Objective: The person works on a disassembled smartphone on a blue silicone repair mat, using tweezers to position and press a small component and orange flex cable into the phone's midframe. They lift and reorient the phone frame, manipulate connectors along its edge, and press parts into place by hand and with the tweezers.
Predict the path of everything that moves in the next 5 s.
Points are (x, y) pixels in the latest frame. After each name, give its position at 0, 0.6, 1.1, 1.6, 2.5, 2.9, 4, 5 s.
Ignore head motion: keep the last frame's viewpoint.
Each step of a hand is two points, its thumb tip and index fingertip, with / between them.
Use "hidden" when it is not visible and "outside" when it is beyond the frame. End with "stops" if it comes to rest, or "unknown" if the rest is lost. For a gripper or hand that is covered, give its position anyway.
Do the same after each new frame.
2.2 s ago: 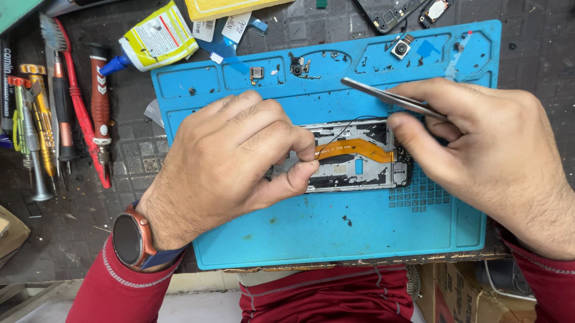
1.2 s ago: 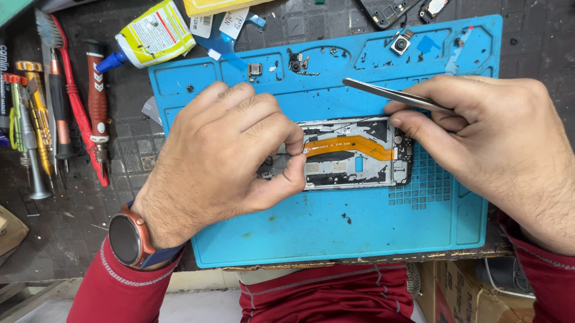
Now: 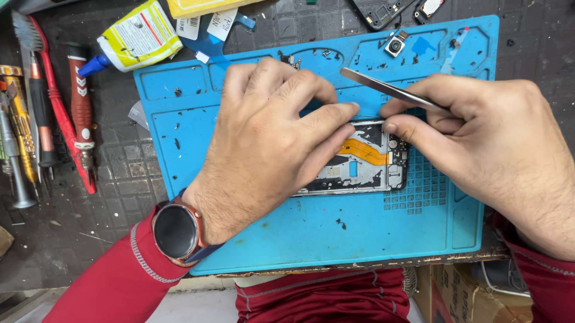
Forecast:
metal tweezers: (400, 93) (399, 101) (381, 108) (418, 82) (401, 95) (397, 88) (394, 101) (540, 64)
left hand: (346, 132)/(347, 110) (345, 132)/(341, 117) (345, 133)/(337, 116) (335, 140)/(353, 124) (322, 137)/(357, 120) (324, 138)/(367, 112) (338, 136)/(355, 111) (336, 141)/(351, 124)
right hand: (397, 126)/(400, 107) (396, 134)/(398, 108) (384, 129)/(402, 114) (421, 108)/(422, 101) (402, 125)/(399, 114) (405, 126)/(400, 109) (391, 133)/(397, 106) (471, 99)/(470, 97)

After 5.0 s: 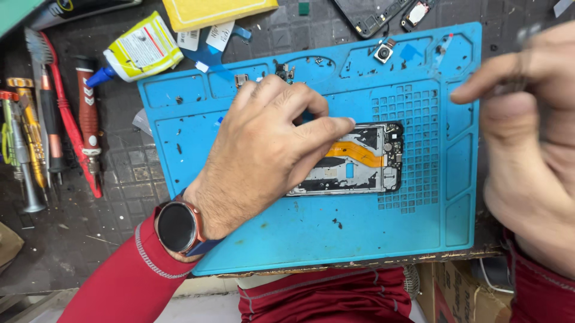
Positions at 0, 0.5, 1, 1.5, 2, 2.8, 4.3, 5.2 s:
metal tweezers: (521, 67) (496, 163) (484, 180) (483, 181) (473, 188) (485, 162) (492, 90) (487, 95)
left hand: (332, 143)/(345, 127) (328, 154)/(366, 126) (329, 151)/(370, 126) (329, 148)/(369, 118) (329, 150)/(378, 123) (325, 152)/(376, 122) (334, 147)/(353, 120) (344, 144)/(360, 132)
right hand: (458, 101)/(458, 100) (436, 157)/(460, 147) (420, 158)/(450, 150) (418, 156)/(444, 153) (413, 155)/(444, 162) (427, 146)/(459, 139) (425, 116)/(445, 99) (417, 115)/(445, 92)

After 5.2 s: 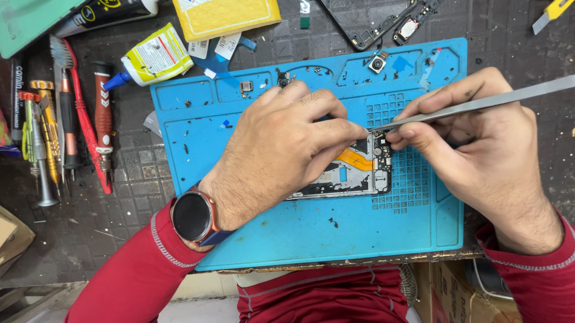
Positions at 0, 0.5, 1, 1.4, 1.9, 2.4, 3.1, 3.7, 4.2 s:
metal tweezers: (474, 105) (474, 94) (472, 98) (497, 108) (410, 179) (396, 170) (415, 156) (395, 158) (385, 164)
left hand: (340, 149)/(356, 137) (340, 149)/(358, 138) (333, 157)/(361, 136) (332, 161)/(361, 136) (331, 155)/(353, 135) (335, 148)/(355, 129) (337, 153)/(358, 133) (348, 143)/(345, 129) (338, 146)/(343, 130)
right hand: (409, 122)/(436, 101) (401, 116)/(435, 97) (409, 115)/(445, 95) (454, 110)/(467, 111) (420, 174)/(383, 144) (410, 165)/(379, 133) (417, 152)/(390, 128) (409, 156)/(375, 127) (411, 160)/(362, 132)

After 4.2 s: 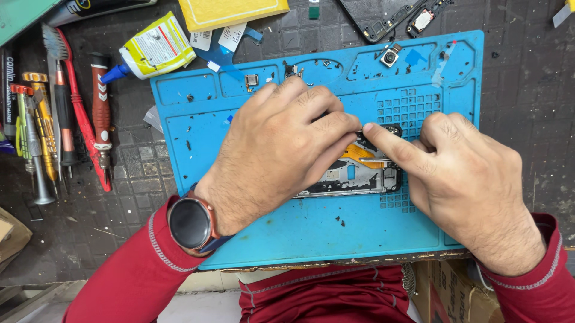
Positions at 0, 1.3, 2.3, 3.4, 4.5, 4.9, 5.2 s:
smartphone midframe with orange flex cable: (337, 165) (330, 161) stops
metal tweezers: (391, 161) (385, 154) (382, 159) (379, 160) (385, 135) (388, 134) (377, 118)
left hand: (344, 143)/(350, 126) (333, 144)/(334, 132) (275, 143)/(268, 130) (281, 164)/(251, 159) (286, 145)/(273, 137) (278, 156)/(274, 146) (281, 150)/(267, 143)
right hand: (418, 156)/(368, 128) (406, 153)/(372, 124) (410, 152)/(360, 126) (412, 156)/(361, 127) (405, 138)/(370, 125) (403, 144)/(365, 126) (400, 143)/(366, 112)

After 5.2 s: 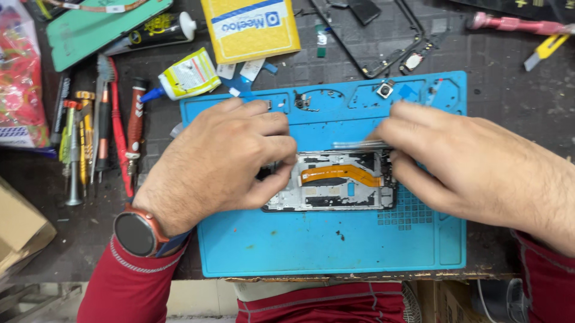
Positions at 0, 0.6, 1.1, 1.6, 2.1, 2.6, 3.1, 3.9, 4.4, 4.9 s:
metal tweezers: (376, 144) (467, 62) (412, 82) (370, 105) (377, 142) (379, 154) (396, 163) (449, 148) (474, 140) (463, 84)
left hand: (287, 169)/(275, 162) (288, 166)/(277, 161) (288, 170)/(280, 162) (290, 172)/(275, 165) (290, 170)/(275, 165) (289, 171)/(277, 165) (289, 171)/(277, 164) (296, 169)/(277, 160) (295, 172)/(274, 161) (348, 213)/(342, 133)
right hand: (397, 167)/(366, 138) (406, 90)/(397, 74) (381, 122)/(383, 102) (344, 139)/(350, 115) (343, 155)/(346, 139) (348, 163)/(345, 152) (365, 176)/(349, 162) (410, 165)/(400, 157) (424, 155)/(424, 157) (443, 113)/(428, 112)

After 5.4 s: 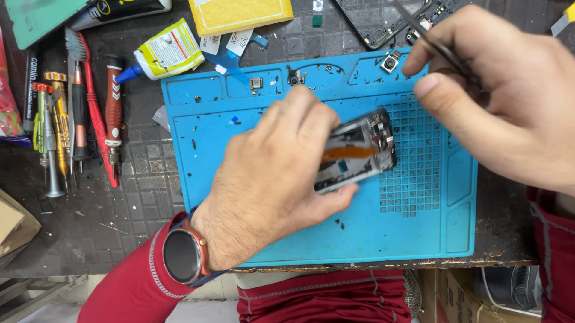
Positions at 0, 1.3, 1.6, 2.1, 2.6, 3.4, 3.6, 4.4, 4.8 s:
smartphone midframe with orange flex cable: (334, 156) (375, 173) (377, 177) (378, 173) (377, 176) (381, 182) (381, 182) (374, 189) (374, 181)
metal tweezers: (438, 47) (392, 97) (391, 102) (393, 98) (396, 100) (393, 105) (393, 107) (393, 96) (484, 49)
left hand: (351, 191)/(326, 125) (346, 150)/(346, 106) (342, 143)/(341, 118) (349, 164)/(345, 112) (345, 146)/(343, 123) (339, 150)/(338, 149) (339, 152)/(352, 140) (335, 170)/(335, 165) (335, 160)/(331, 154)
right hand: (426, 84)/(424, 65) (371, 139)/(372, 117) (371, 143)/(371, 123) (369, 138)/(382, 118) (369, 137)/(389, 123) (369, 143)/(389, 130) (370, 144)/(387, 130) (391, 129)/(382, 115) (466, 70)/(458, 53)

